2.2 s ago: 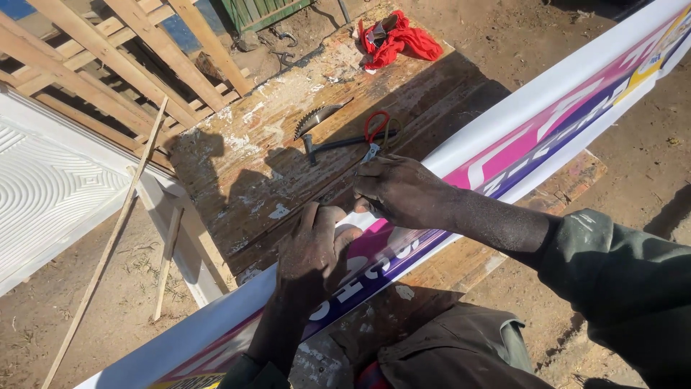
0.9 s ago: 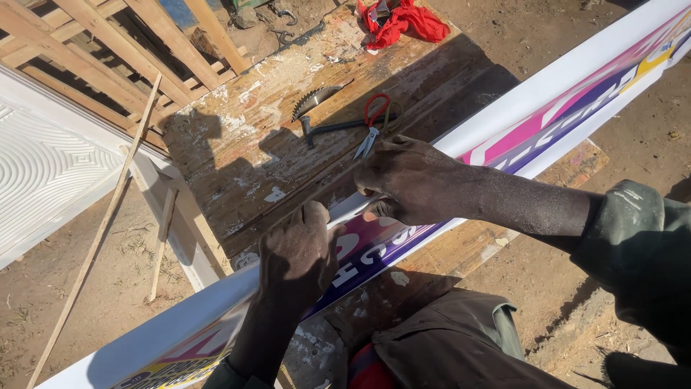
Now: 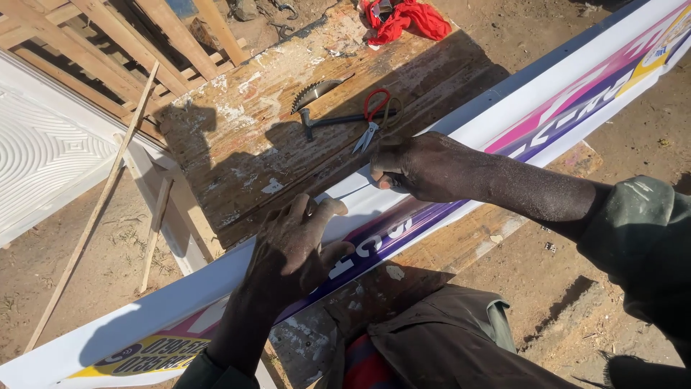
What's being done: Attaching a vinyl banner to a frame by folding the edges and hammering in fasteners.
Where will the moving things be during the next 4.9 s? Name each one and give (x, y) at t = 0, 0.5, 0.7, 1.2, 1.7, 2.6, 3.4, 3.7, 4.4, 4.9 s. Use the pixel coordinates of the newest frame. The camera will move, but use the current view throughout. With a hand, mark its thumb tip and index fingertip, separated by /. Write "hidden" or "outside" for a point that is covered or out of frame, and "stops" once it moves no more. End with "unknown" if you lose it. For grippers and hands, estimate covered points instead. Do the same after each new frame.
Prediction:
printed vinyl banner on frame: (380, 219) (383, 232) (384, 236) (389, 236) (394, 232) (396, 223) (404, 220) (403, 216) (401, 224) (396, 217)
left hand: (351, 243)/(337, 214) (350, 227)/(342, 233) (350, 231)/(345, 235) (360, 239)/(356, 234) (353, 219)/(344, 223) (353, 193)/(338, 197) (361, 188)/(345, 201) (365, 181)/(342, 193) (374, 220)/(355, 230) (361, 246)/(354, 247)
right hand: (379, 183)/(375, 177) (386, 225)/(387, 199) (385, 224)/(385, 205) (383, 222)/(377, 212) (384, 209)/(385, 203) (373, 184)/(377, 179) (380, 181)/(375, 172) (377, 180)/(376, 172) (409, 188)/(401, 193) (423, 211)/(423, 214)

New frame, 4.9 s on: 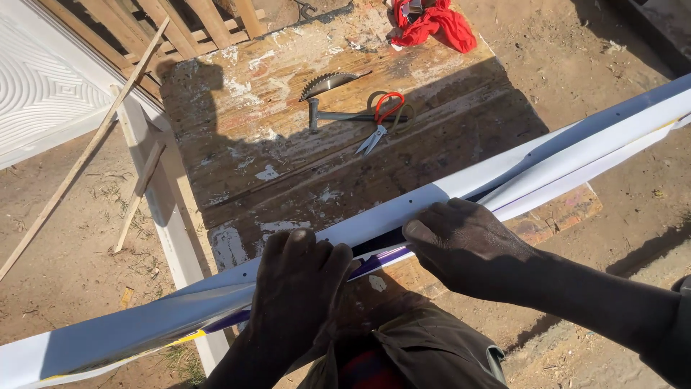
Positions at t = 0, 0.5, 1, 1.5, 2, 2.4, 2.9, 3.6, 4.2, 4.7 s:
printed vinyl banner on frame: (389, 238) (394, 251) (390, 249) (382, 250) (383, 254) (384, 260) (387, 262) (377, 258) (382, 261) (387, 266)
left hand: (347, 262)/(340, 262) (332, 281)/(347, 268) (331, 264)/(343, 257) (340, 274)/(352, 246) (348, 291)/(347, 263) (335, 304)/(348, 279) (319, 300)/(350, 277) (316, 306)/(335, 281) (320, 294)/(324, 280) (336, 280)/(317, 289)
right hand: (418, 235)/(418, 239) (403, 220)/(411, 219) (412, 221)/(405, 222) (401, 233)/(382, 214) (407, 246)/(396, 233) (409, 259)/(401, 247) (405, 259)/(401, 248) (408, 254)/(409, 253) (421, 234)/(409, 238) (407, 248)/(397, 240)

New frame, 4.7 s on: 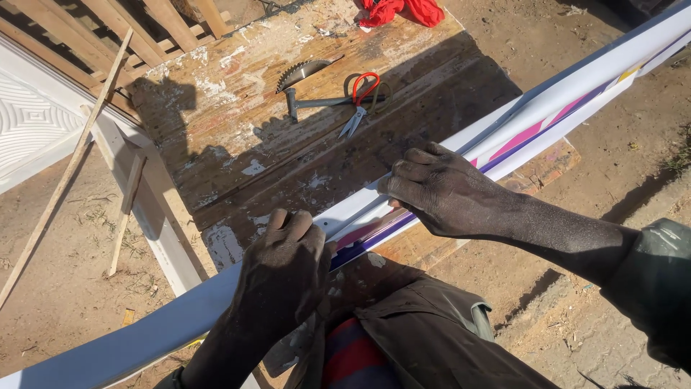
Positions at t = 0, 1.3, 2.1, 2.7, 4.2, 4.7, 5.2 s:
printed vinyl banner on frame: (378, 218) (373, 216) (380, 213) (372, 207) (405, 187) (398, 186) (392, 185)
metal hammer with bolt head: (323, 102) (323, 102) (323, 102) (323, 102) (323, 102) (302, 90) (208, 52)
left hand: (331, 239)/(313, 251) (342, 198)/(321, 199) (354, 197)/(323, 208) (351, 194)/(339, 189) (403, 252)/(384, 221) unknown
right hand: (395, 198)/(384, 193) (372, 181)/(376, 177) (364, 183)/(379, 177) (359, 183)/(372, 176) (385, 163)/(406, 153) (318, 96)/(310, 86) (245, 76)/(240, 73)

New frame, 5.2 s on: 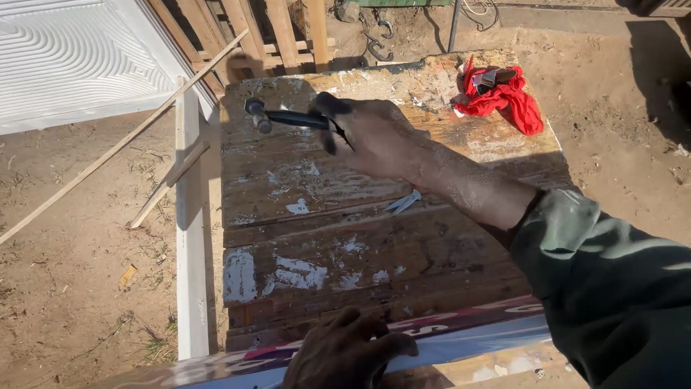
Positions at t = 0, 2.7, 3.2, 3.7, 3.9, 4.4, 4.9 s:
printed vinyl banner on frame: (432, 340) (374, 360) (371, 355) (376, 354) (381, 357) (391, 366) (377, 371)
metal hammer with bolt head: (302, 120) hidden hidden hidden outside (429, 336) (403, 302)
left hand: (406, 370)/(414, 348) (361, 334)/(370, 342) (360, 334)/(370, 338) (359, 332)/(370, 334) (360, 332)/(372, 330) (365, 337)/(366, 338) (370, 345)/(377, 347)

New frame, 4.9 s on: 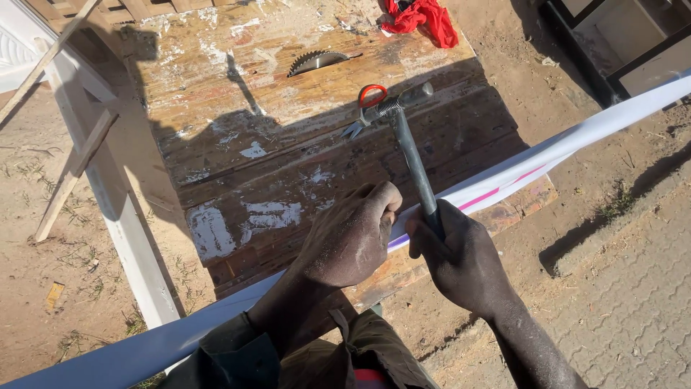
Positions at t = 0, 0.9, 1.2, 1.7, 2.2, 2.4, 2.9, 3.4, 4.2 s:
printed vinyl banner on frame: (399, 232) (403, 234) (402, 232) (397, 235) (398, 226) (397, 222) (393, 220) (387, 219) (395, 214)
metal hammer with bolt head: (412, 162) (399, 162) (421, 164) (434, 169) (536, 190) (481, 240) (459, 232) (482, 236) (474, 219)
left hand: (388, 213)/(393, 214) (389, 222)/(401, 210) (389, 219)/(400, 212) (387, 208)/(398, 213) (379, 210)/(388, 210) (377, 204)/(384, 208) (376, 200)/(383, 191) (371, 198)/(380, 203) (375, 193)/(378, 199)
right hand: (416, 221)/(413, 229) (409, 212)/(414, 218) (410, 213)/(410, 229) (399, 211)/(408, 227) (492, 250)/(487, 224) (504, 313)/(497, 258) (482, 312)/(481, 256) (476, 308)/(465, 267) (520, 307)/(532, 244)

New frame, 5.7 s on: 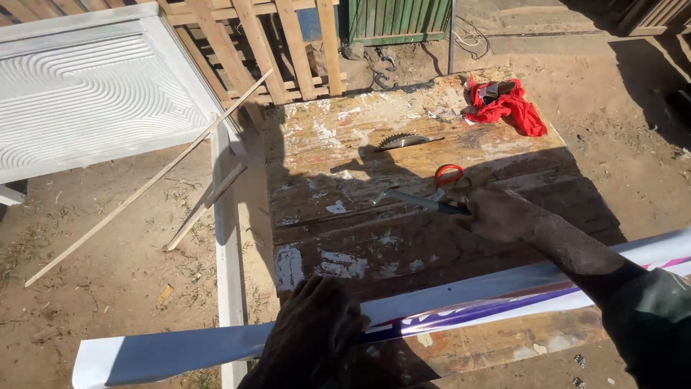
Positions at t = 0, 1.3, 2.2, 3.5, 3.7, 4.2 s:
printed vinyl banner on frame: (443, 308) (397, 323) (356, 339) (336, 336) (357, 326) (350, 341)
left hand: (367, 318)/(350, 316) (242, 323)/(234, 314) (177, 366)/(181, 360) (124, 375)/(107, 358) (262, 346)/(246, 326) (314, 323)/(304, 314)
right hand: (453, 228)/(444, 212) (288, 313)/(300, 298) (281, 333)/(289, 340) (260, 324)/(279, 320) (254, 325)/(273, 324) (327, 310)/(342, 318)

